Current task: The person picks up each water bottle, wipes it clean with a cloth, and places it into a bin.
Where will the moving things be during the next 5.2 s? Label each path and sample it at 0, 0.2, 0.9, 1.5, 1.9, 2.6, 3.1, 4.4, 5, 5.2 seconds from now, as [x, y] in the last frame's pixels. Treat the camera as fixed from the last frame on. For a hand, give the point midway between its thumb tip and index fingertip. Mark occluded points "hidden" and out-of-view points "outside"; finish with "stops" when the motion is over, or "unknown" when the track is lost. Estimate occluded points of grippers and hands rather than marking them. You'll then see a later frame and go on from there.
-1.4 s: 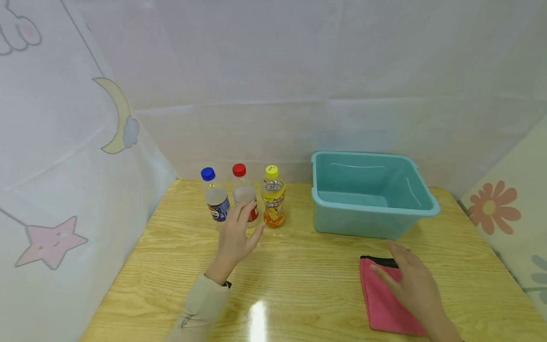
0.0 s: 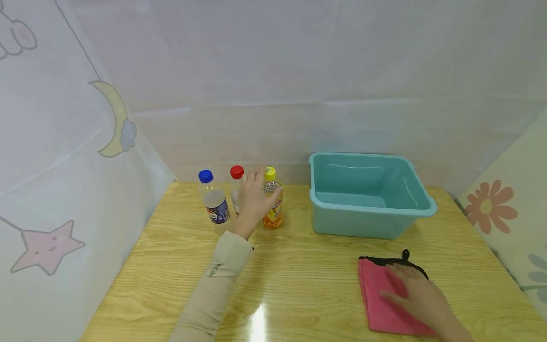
yellow-capped bottle with orange label: [273, 201] [273, 201] [275, 202] [278, 203] [283, 210] [285, 221] [287, 226] [298, 244] [304, 249] [305, 251]
pink cloth with black trim: [394, 296] [394, 296] [395, 296] [396, 294] [396, 292] [394, 286] [392, 282] [377, 264] [368, 258] [366, 255]
left hand: [280, 177] [281, 177] [285, 182] [286, 184] [290, 190] [293, 207] [294, 212] [305, 232] [313, 239] [313, 240]
right hand: [390, 283] [387, 290] [383, 298] [380, 293] [381, 290] [385, 277] [389, 272] [388, 257] [380, 253] [379, 250]

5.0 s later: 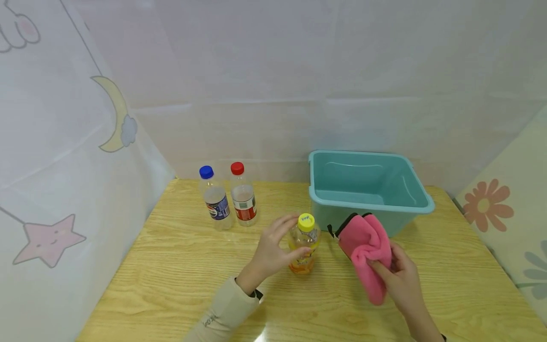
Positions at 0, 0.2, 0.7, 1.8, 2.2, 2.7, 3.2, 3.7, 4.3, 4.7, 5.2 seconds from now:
pink cloth with black trim: [366, 254] [365, 252] [357, 246] [337, 242] [334, 243] [332, 245] [332, 247] [331, 251] [329, 253] stops
right hand: [378, 249] [377, 246] [369, 243] [346, 241] [343, 243] [339, 244] [339, 247] [337, 250] [335, 255] stops

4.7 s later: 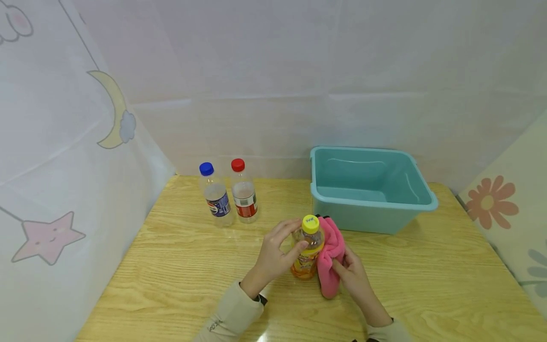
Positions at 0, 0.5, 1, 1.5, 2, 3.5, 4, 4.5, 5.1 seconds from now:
pink cloth with black trim: [330, 254] [331, 255] [336, 251] [340, 244] [340, 238] [331, 241] [331, 243] [330, 247] [328, 253]
right hand: [336, 250] [336, 253] [345, 250] [348, 245] [347, 241] [339, 242] [338, 246] [338, 249] [334, 250]

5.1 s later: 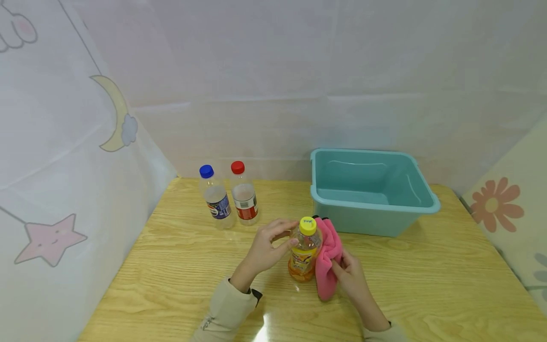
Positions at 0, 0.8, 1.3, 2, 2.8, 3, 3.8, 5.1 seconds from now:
pink cloth with black trim: [328, 256] [326, 258] [325, 261] [336, 254] [337, 242] [336, 242] [331, 243] [328, 253]
right hand: [334, 253] [332, 256] [332, 257] [346, 252] [348, 241] [346, 240] [341, 242] [335, 248]

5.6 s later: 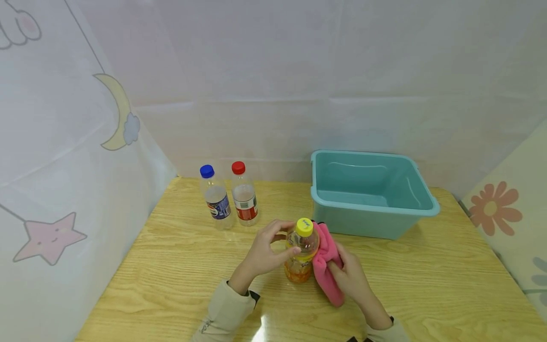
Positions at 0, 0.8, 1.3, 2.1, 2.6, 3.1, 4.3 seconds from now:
pink cloth with black trim: [327, 260] [325, 279] [332, 270] [339, 255] [337, 251] [334, 252] [329, 265]
right hand: [332, 252] [324, 261] [335, 257] [349, 248] [344, 243] [338, 242] [331, 254]

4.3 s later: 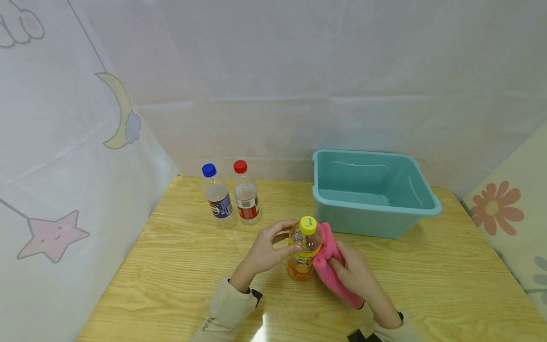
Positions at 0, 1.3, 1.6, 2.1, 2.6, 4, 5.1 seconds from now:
pink cloth with black trim: [331, 264] [326, 278] [326, 279] [329, 276] [338, 265] [334, 243] [329, 255]
right hand: [333, 253] [326, 260] [325, 260] [331, 260] [343, 256] [343, 238] [333, 248]

